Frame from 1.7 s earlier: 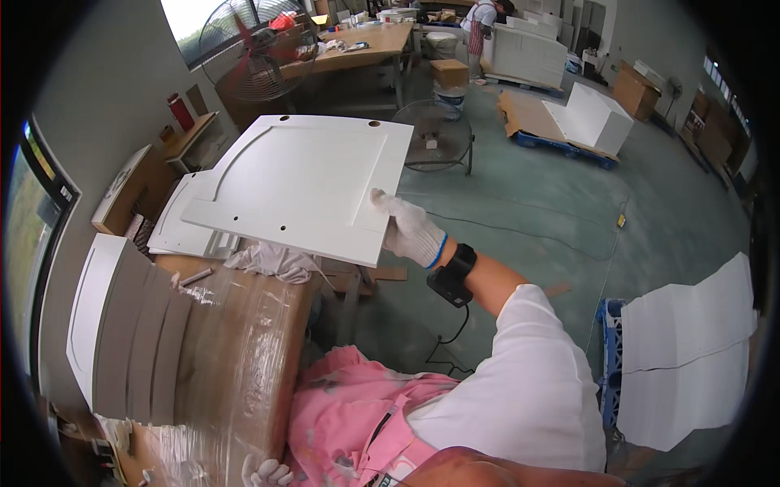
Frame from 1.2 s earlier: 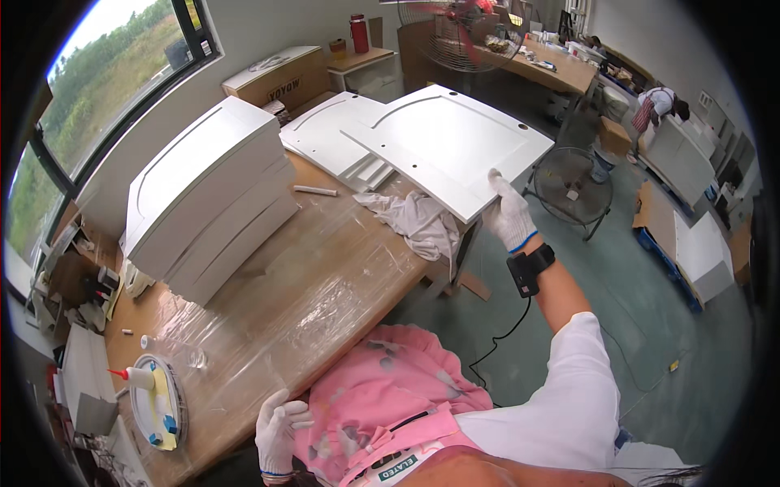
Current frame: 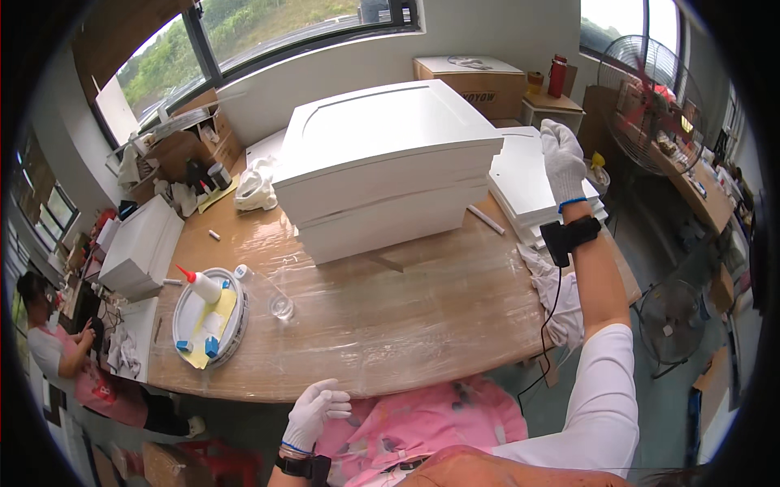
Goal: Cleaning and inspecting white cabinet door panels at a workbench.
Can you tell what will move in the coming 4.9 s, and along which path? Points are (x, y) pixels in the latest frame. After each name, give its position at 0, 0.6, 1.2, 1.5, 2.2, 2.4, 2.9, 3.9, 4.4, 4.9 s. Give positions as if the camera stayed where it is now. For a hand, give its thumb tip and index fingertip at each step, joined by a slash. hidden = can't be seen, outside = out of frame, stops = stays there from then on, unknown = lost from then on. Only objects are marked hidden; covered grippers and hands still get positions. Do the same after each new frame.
white arched door panel: (380, 124) (370, 142) (401, 349) (418, 378) (412, 350) (405, 353) (400, 356) (406, 355) (419, 357) (423, 355)
off-white cleaning cloth: (555, 292) (555, 292) (555, 292) (556, 288) (539, 320) (459, 374) (474, 346) (355, 400) (567, 349) (534, 354)
left hand: (324, 390)/(332, 382) (305, 402)/(314, 396) (329, 430)/(345, 404) (332, 440)/(344, 426) (343, 399)/(361, 393) (342, 396)/(363, 389) (345, 404)/(371, 400) (346, 408)/(361, 397) (339, 403)/(354, 395) (339, 403)/(352, 395)
right hand: (542, 130)/(544, 129) (424, 172)/(400, 146) (473, 406)/(445, 389) (557, 289)/(566, 258) (557, 309)/(547, 292) (440, 400)/(422, 386) (491, 339)/(490, 321) (369, 427)/(359, 416) (575, 354)/(580, 344) (528, 362)/(541, 356)

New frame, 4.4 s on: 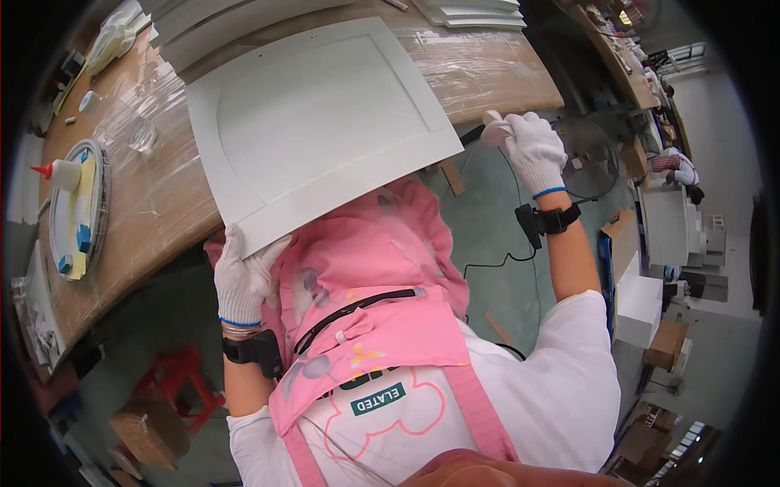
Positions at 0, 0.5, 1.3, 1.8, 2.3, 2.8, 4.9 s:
off-white cleaning cloth: (495, 129) (457, 130) (463, 139) (322, 113) (349, 216) (307, 145) (329, 122)
left hand: (230, 228)/(245, 212) (230, 227)/(244, 213) (230, 226)/(248, 210) (234, 223)/(254, 206) (214, 232)/(254, 205) (209, 257)/(239, 237) (136, 327)/(155, 295)
right hand: (506, 133)/(511, 125) (453, 136)/(466, 132) (463, 139)/(473, 133) (327, 76)/(337, 48) (346, 204)/(334, 207) (292, 120)/(279, 101) unknown

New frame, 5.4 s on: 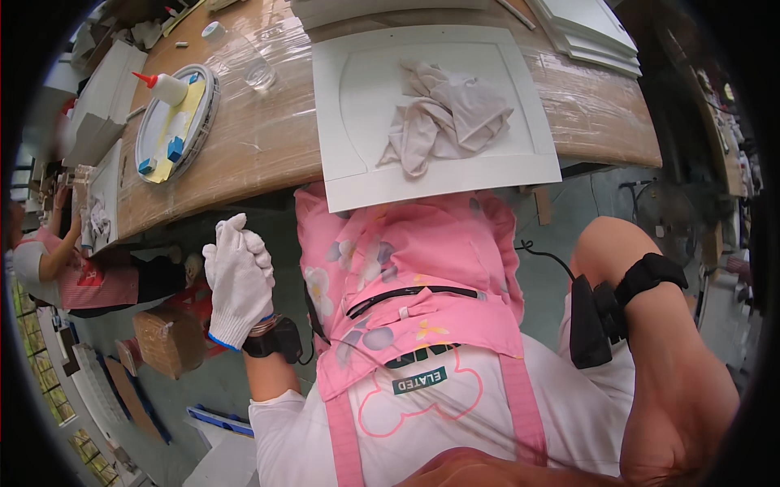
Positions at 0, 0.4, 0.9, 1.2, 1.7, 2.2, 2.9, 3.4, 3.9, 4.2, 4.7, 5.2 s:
off-white cleaning cloth: (445, 118) (445, 118) (445, 118) (445, 118) (445, 118) (445, 118) (445, 118) (445, 118) (445, 118) (445, 118) (374, 130) (419, 92)
left hand: (208, 241)/(237, 221) (224, 235)/(244, 225) (243, 177)/(242, 173) (249, 172)/(256, 165) (237, 201)/(243, 181) (305, 214)/(293, 201) (361, 246)/(361, 240) (390, 229)/(385, 215) (390, 223)/(380, 214) (352, 219)/(353, 221) (310, 200)/(346, 190) (318, 182)/(313, 180)

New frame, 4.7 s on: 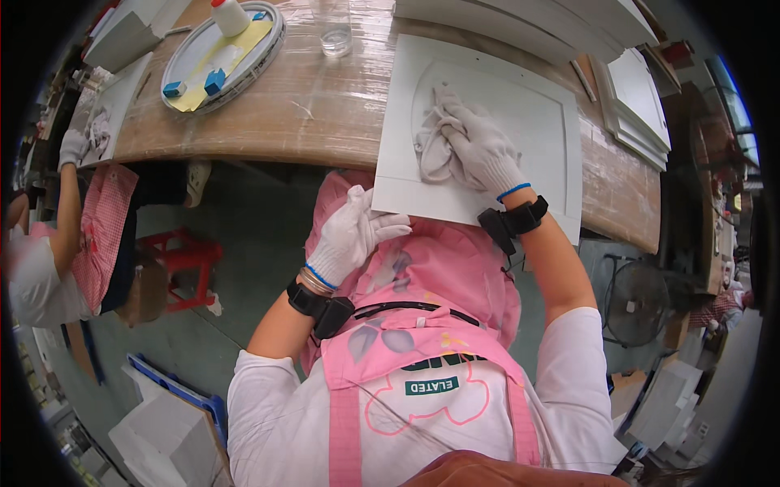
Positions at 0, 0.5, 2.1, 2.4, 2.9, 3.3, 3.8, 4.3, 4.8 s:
white arched door panel: (481, 131) (481, 131) (477, 139) (479, 139) (480, 139) (479, 139) (481, 141) (484, 142) (504, 147)
off-white cleaning cloth: (446, 144) (499, 128) (509, 123) (511, 124) (510, 123) (509, 122) (509, 124) (513, 124) (531, 143)
left hand: (354, 184)/(392, 188) (370, 170)/(362, 165) (386, 191)/(378, 190) (384, 189)/(377, 189) (394, 153)/(384, 150) (404, 154)/(392, 150) (398, 158)/(389, 155) (410, 146)/(400, 141) (477, 189)/(479, 185)
right hand: (446, 138)/(444, 109) (522, 135)/(514, 115) (523, 133)/(521, 120) (524, 133)/(521, 120) (524, 133)/(521, 119) (524, 135)/(522, 121) (523, 135)/(521, 121) (526, 134)/(524, 120) (546, 146)/(542, 131)

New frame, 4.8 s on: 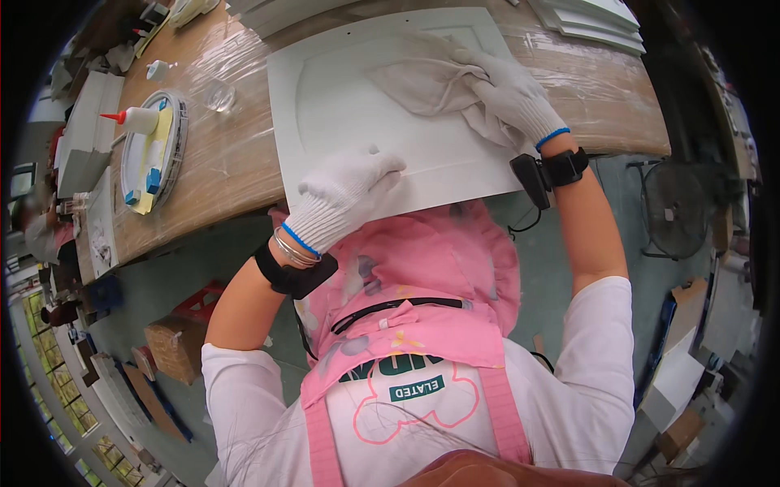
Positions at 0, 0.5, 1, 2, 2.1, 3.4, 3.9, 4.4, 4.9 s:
white arched door panel: (402, 112) (401, 110) (398, 107) (396, 132) stops
off-white cleaning cloth: (441, 88) (455, 88) (393, 252) (452, 114) (452, 115) (452, 118) (451, 114) (452, 88) (392, 70)
clear bottle with white cap: (193, 85) (193, 85) (193, 85) (188, 86) (191, 86) (260, 76) (265, 74) (180, 95) (180, 112)
left hand: (388, 173)/(396, 165) (338, 191)/(327, 181) (306, 209)/(285, 180) (213, 74)/(167, 81) (217, 75)/(174, 79) (263, 84)/(274, 60) (271, 88)/(276, 55) (208, 88)/(176, 83) (289, 201)/(287, 200)
right hand: (465, 82)/(457, 66) (483, 84)/(473, 66) (414, 244)/(384, 242) (476, 101)/(465, 88) (476, 101)/(466, 88) (479, 92)/(474, 89) (482, 94)/(475, 84) (478, 68)/(466, 48) (390, 39)/(385, 26)

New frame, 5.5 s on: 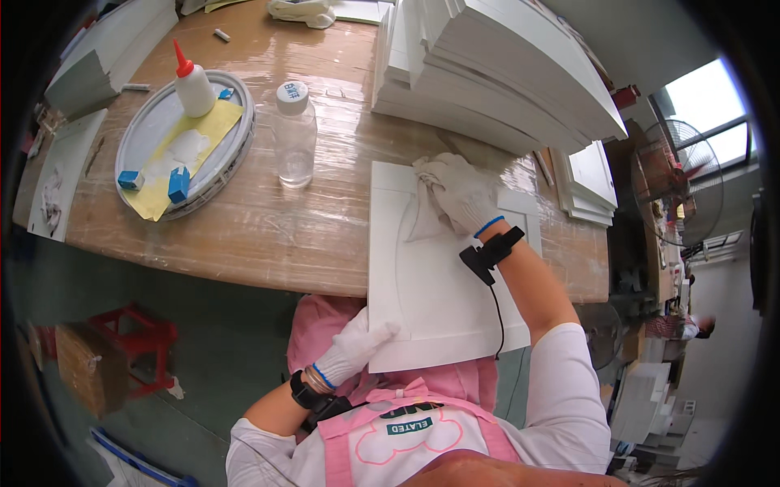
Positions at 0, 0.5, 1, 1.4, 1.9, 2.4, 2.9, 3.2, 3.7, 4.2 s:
off-white cleaning cloth: (430, 205) (394, 231) (402, 222) (386, 209) (377, 244) (368, 198) (365, 197) (383, 202) (499, 215) (485, 222)
left hand: (394, 325)/(393, 306) (393, 324)/(394, 303) (395, 325)/(397, 302) (397, 325)/(397, 303) (397, 324)/(396, 302) (397, 325)/(397, 308) (397, 327)/(396, 306) (395, 326)/(394, 309) (382, 323)/(379, 309) (373, 321)/(372, 307)
right hand: (438, 178)/(430, 168) (399, 205)/(394, 197) (408, 197)/(401, 192) (385, 195)/(378, 189) (381, 208)/(372, 197) (379, 167)/(379, 161) (380, 159)/(386, 156) (390, 168)/(383, 161) (513, 200)/(510, 194) (490, 195)/(482, 184)

